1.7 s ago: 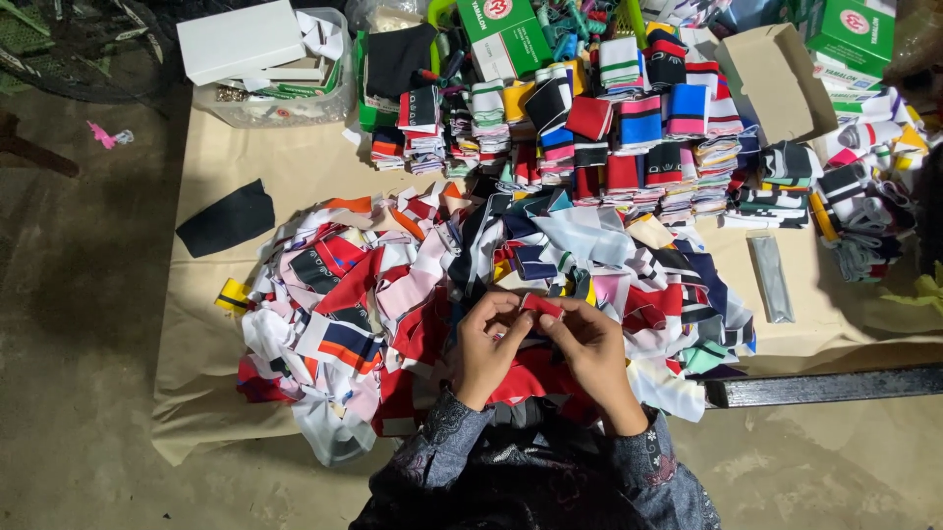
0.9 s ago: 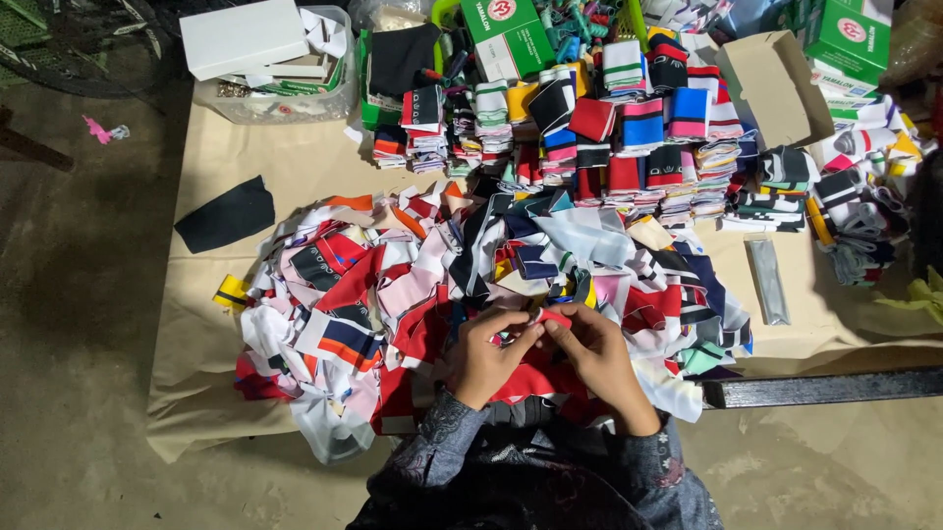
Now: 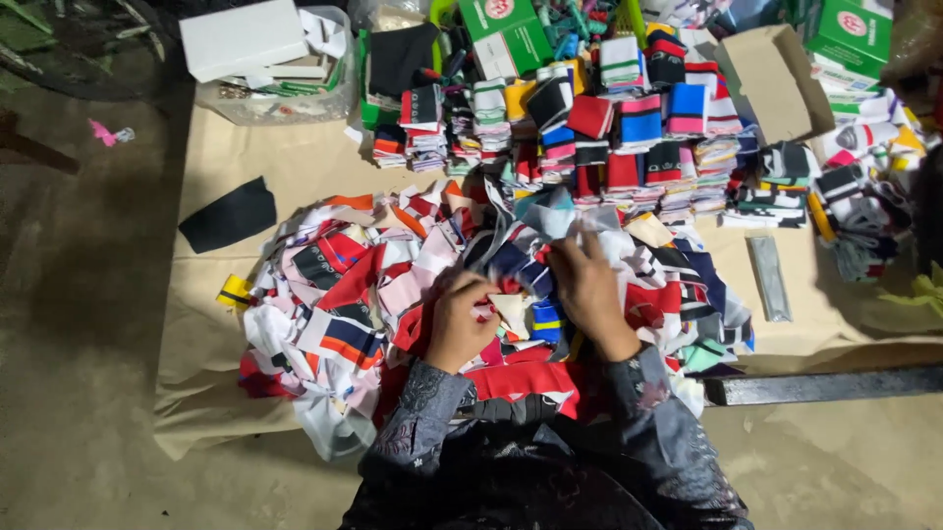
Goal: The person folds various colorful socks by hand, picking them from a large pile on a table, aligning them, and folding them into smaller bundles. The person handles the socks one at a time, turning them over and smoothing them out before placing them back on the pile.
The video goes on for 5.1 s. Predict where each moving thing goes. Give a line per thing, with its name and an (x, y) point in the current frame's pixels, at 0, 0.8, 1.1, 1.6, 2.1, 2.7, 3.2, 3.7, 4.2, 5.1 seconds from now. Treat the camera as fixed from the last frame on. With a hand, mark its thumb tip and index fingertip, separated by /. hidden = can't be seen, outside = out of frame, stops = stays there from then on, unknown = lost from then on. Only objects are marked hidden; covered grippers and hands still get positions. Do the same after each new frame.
red folded fabric bundle: (548, 255) (544, 311) (544, 313) (543, 310) (546, 313) (613, 276) (610, 259) (640, 253) (594, 252) (611, 249)
left hand: (495, 309)/(497, 293) (515, 268)/(505, 256) (470, 274)/(460, 279) (496, 243)/(486, 202) (501, 260)/(491, 248) (504, 256)/(494, 237) (536, 237)/(537, 230) (526, 265)/(550, 238) (536, 268)/(557, 250) (419, 228)/(418, 234)
right hand: (550, 255)/(554, 245) (537, 300)/(537, 284) (539, 294)/(539, 282) (538, 295)/(538, 282) (537, 294)/(539, 282) (615, 278)/(610, 273) (613, 260)/(616, 258) (647, 252)/(646, 245) (597, 255)/(593, 251) (614, 255)/(608, 252)

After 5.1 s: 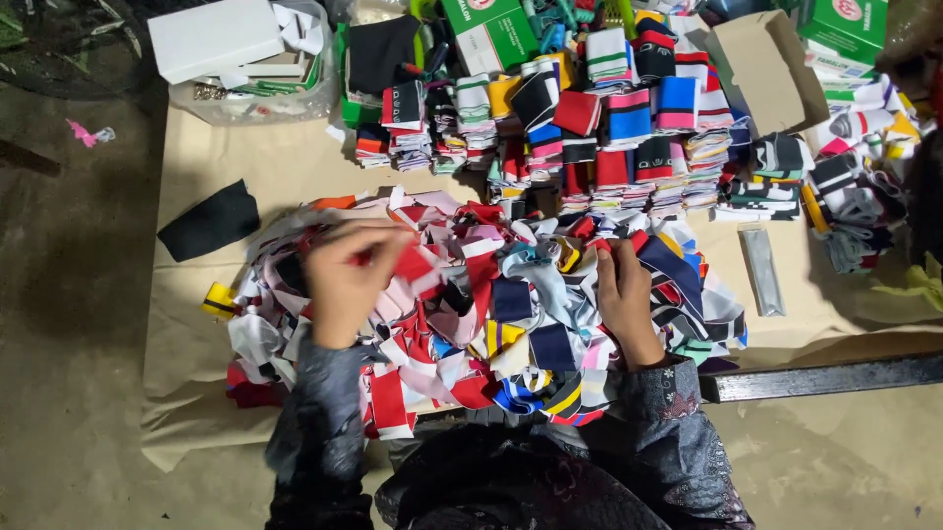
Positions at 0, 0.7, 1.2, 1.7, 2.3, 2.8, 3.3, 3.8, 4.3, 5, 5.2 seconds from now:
red folded fabric bundle: (603, 247) (606, 245) (605, 244) (619, 247) (636, 252) (667, 265) (649, 244) (679, 245) (641, 248) (697, 242) (653, 218)
left hand: (403, 234)/(402, 241) (344, 267)/(324, 265) (520, 368)/(546, 336) (526, 321)/(524, 300) (584, 243)/(578, 243) (576, 261)/(584, 256) (602, 267)/(591, 273) (591, 265)/(595, 259) (597, 262)/(578, 262) (584, 265)/(568, 268) (582, 266)/(564, 268)
right hand: (605, 253)/(600, 250) (608, 250)/(602, 246) (608, 251)/(601, 246) (588, 257)/(590, 246) (645, 257)/(630, 262) (675, 283)/(674, 283) (658, 244)/(648, 250) (684, 247)/(670, 254) (651, 246)/(648, 259) (701, 233)/(684, 234) (657, 214)/(648, 221)

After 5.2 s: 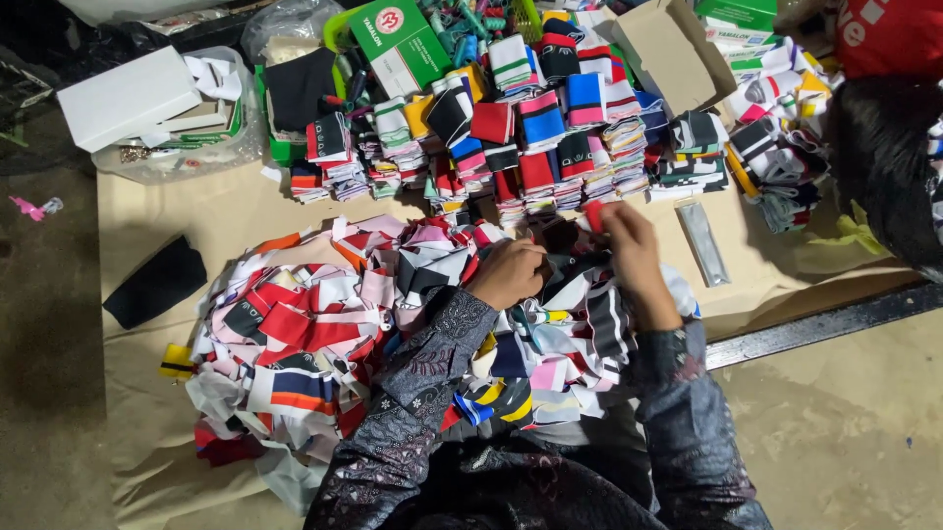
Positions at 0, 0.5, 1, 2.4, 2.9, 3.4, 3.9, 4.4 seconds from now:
red folded fabric bundle: (597, 216) (574, 225) (563, 234) (589, 230) (552, 226) (555, 235) (550, 239) (547, 240)
left hand: (539, 273)/(522, 278) (541, 278)/(560, 255) (542, 276)/(566, 251) (549, 246)/(545, 220) (536, 231)/(529, 215) (529, 225)/(527, 217) (525, 230)/(520, 221) (524, 234)/(521, 219)
right hand: (600, 212)/(592, 220) (576, 227)/(573, 227) (568, 236)/(570, 225) (579, 229)/(596, 211) (542, 234)/(557, 216) (556, 237)/(561, 221) (557, 252)/(552, 231) (550, 248)/(550, 230)

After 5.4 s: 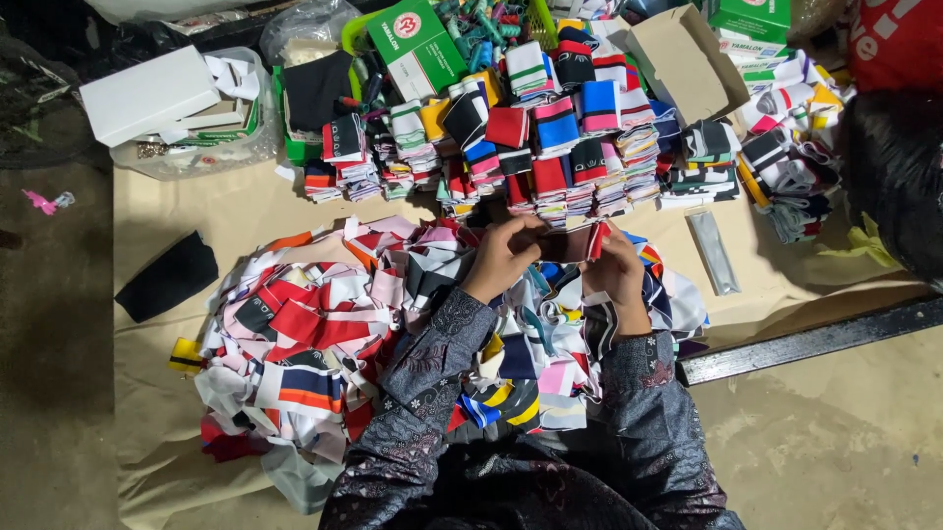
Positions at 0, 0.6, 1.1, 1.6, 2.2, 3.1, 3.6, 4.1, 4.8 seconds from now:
red folded fabric bundle: (578, 243) (568, 241) (562, 244) (561, 247) (555, 243) (558, 243) (554, 244) (557, 241) (562, 250)
right hand: (605, 245)/(596, 228) (577, 249)/(570, 229) (562, 256)/(559, 239) (561, 257)/(558, 243) (553, 255)/(559, 236) (558, 250)/(567, 233) (555, 252)/(560, 226) (561, 248)/(563, 228) (569, 250)/(567, 232)

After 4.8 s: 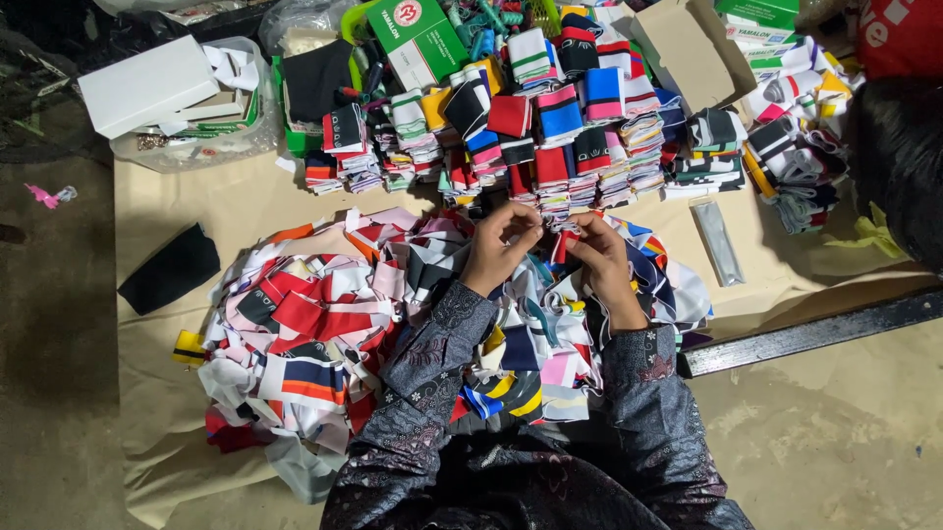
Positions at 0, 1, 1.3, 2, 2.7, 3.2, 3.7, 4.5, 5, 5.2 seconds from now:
red folded fabric bundle: (564, 240) (558, 232) (557, 230) (560, 226) (557, 235) (566, 227) (652, 205) (662, 215) stops
black patterned fabric strip with red edge: hidden hidden hidden hidden hidden hidden (564, 246) (570, 247) (507, 250) (443, 262)
left hand: (540, 229)/(540, 218) (552, 243)/(554, 213) (553, 237)/(552, 210) (556, 234)/(550, 207) (559, 235)/(555, 218) (555, 231)/(541, 210) (560, 243)/(543, 263) (568, 249)/(553, 263) (445, 243)/(453, 239) (373, 274)/(387, 270)
right hand: (571, 240)/(569, 222) (554, 238)/(559, 219) (554, 235)/(559, 221) (555, 226)/(564, 223) (544, 236)/(555, 224) (562, 231)/(573, 214) (652, 205)/(661, 195) (708, 266)/(730, 251) (596, 281)/(604, 266) (614, 266)/(638, 244)

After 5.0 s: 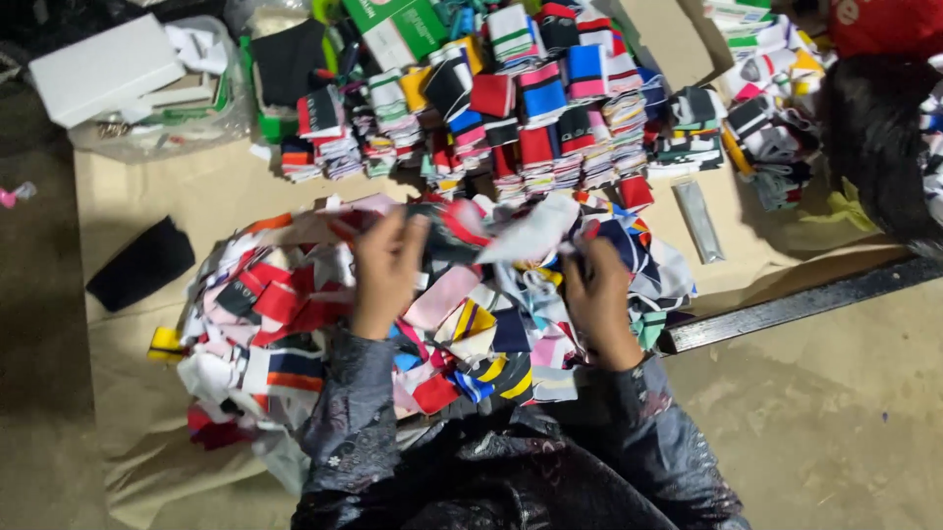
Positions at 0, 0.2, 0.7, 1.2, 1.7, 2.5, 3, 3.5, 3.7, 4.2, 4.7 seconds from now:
black patterned fabric strip with red edge: (479, 233) (415, 246) (400, 322) (436, 305) (435, 337) (562, 315) (513, 318) (463, 337) (503, 320) (457, 314) (415, 290)
left hand: (417, 227)/(426, 223) (345, 260)/(359, 255) (375, 320)/(387, 329) (356, 303)/(361, 286) (406, 310)/(426, 292) (415, 291)/(369, 256) (410, 307)/(399, 283) (397, 308)/(417, 290) (439, 334)/(456, 330) (440, 324)/(442, 317) (426, 316)/(432, 291)
right hand: (568, 261)/(575, 247) (583, 245)/(605, 223) (465, 344)/(467, 334) (520, 309)/(530, 317) (482, 332)/(499, 311) (596, 324)/(600, 332) (497, 335)/(499, 341) (488, 398)/(495, 403) (507, 363)/(490, 338) (464, 369)/(457, 346) (553, 328)/(554, 305)

